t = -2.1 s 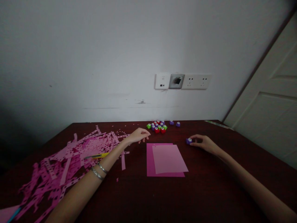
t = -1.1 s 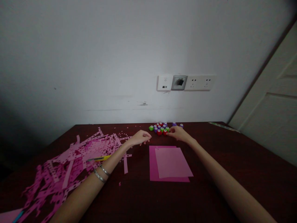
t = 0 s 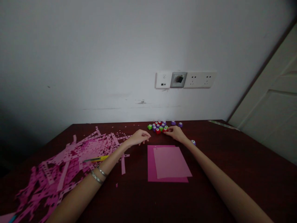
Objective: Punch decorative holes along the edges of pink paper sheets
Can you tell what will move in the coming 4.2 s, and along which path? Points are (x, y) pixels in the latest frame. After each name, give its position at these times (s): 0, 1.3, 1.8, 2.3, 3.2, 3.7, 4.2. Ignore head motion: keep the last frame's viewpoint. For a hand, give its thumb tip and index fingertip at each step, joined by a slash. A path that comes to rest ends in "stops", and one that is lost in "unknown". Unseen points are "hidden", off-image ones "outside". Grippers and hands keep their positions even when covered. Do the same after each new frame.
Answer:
red craft punch: (166, 131) (158, 143) stops
left hand: (149, 138)/(151, 138) (154, 149)/(153, 145) (153, 149)/(153, 145) (155, 150)/(153, 148) (155, 152)/(155, 150) stops
right hand: (164, 132)/(166, 133) (160, 146)/(158, 145) (160, 146)/(158, 145) (168, 145)/(167, 144) (169, 149)/(169, 148) stops

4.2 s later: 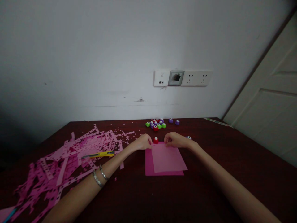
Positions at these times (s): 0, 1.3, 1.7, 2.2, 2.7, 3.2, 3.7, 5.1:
left hand: (152, 148)/(152, 147) (151, 144)/(151, 145) (152, 143)/(151, 144) (151, 141)/(151, 143) (150, 137)/(155, 135) (148, 140)/(157, 139) (150, 141)/(157, 139) (157, 142)/(152, 142)
right hand: (167, 145)/(166, 145) (167, 143)/(167, 146) (167, 142)/(166, 145) (167, 141)/(166, 143) (166, 141)/(166, 144) (167, 141)/(167, 144) (166, 139)/(166, 141) (155, 139)/(162, 142)

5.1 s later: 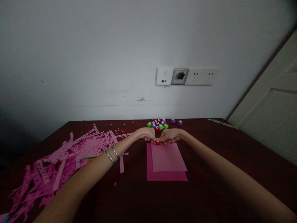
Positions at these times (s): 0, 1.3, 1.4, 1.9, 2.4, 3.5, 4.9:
light pink paper sheet: (168, 157) (168, 157) (168, 157) (167, 158) (166, 159) (164, 162) (168, 167)
left hand: (159, 144)/(154, 144) (160, 142)/(153, 144) (160, 140)/(152, 144) (156, 152)/(151, 144) (156, 153)/(151, 145) (155, 144)/(153, 146) (163, 184)/(161, 163)
right hand: (156, 141)/(164, 144) (158, 140)/(163, 142) (159, 141)/(161, 141) (159, 145)/(157, 142) (159, 144)/(158, 140) (159, 147)/(155, 141) (162, 149)/(156, 146)

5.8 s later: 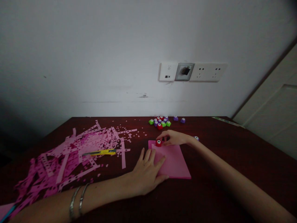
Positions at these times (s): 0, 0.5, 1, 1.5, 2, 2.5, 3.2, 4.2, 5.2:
light pink paper sheet: (169, 161) (169, 161) (169, 161) (169, 161) (169, 161) (169, 163) (170, 163) (166, 161) (167, 167)
left hand: (168, 178)/(165, 157) (159, 135)/(152, 140) (162, 143)/(154, 145) (162, 145)/(154, 145) (160, 154)/(159, 149) (164, 171)/(162, 156) (164, 172)/(163, 157) (158, 148)/(159, 149) (159, 152)/(158, 155)
right hand: (163, 145)/(157, 142) (158, 140)/(166, 146) (160, 145)/(164, 146) (159, 146)/(164, 145) (160, 142)/(164, 144) (162, 147)/(157, 142) (162, 145)/(158, 141) (163, 143)/(159, 136) (166, 147)/(161, 141)

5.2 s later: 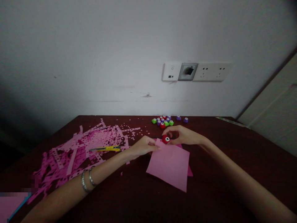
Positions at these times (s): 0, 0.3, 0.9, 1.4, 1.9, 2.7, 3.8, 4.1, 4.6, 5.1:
red craft punch: (166, 139) (166, 140) (167, 140) (167, 139) (172, 133) (209, 138) stops
light pink paper sheet: (169, 164) (170, 165) (170, 165) (170, 165) (169, 163) (171, 160) (170, 155) stops
left hand: (162, 149)/(161, 152) (162, 150)/(160, 153) (162, 150)/(162, 153) (162, 150)/(162, 152) (162, 149)/(162, 151) (169, 176)/(170, 158) (169, 173)/(169, 153) unknown
right hand: (168, 144)/(164, 139) (169, 145)/(166, 140) (169, 145)/(168, 140) (170, 144)/(166, 139) (175, 137)/(169, 131) (209, 140)/(208, 139) (210, 143)/(205, 137) (208, 144)/(204, 140) (208, 141)/(205, 138) (208, 140)/(205, 140)

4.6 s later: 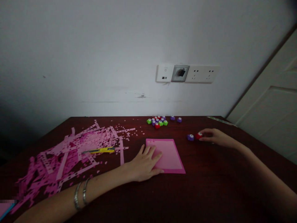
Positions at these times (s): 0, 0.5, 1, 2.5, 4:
green craft punch: (149, 121) (149, 121) (149, 121) (156, 135) (161, 134)
left hand: (163, 172)/(163, 153) (153, 137)/(152, 134) (147, 125)/(145, 122) (156, 137)/(158, 133) (157, 151)/(155, 145)
right hand: (200, 139)/(197, 137) (199, 139)/(197, 139) (202, 136)/(198, 132) (168, 133)/(165, 134) (163, 136)/(161, 133)

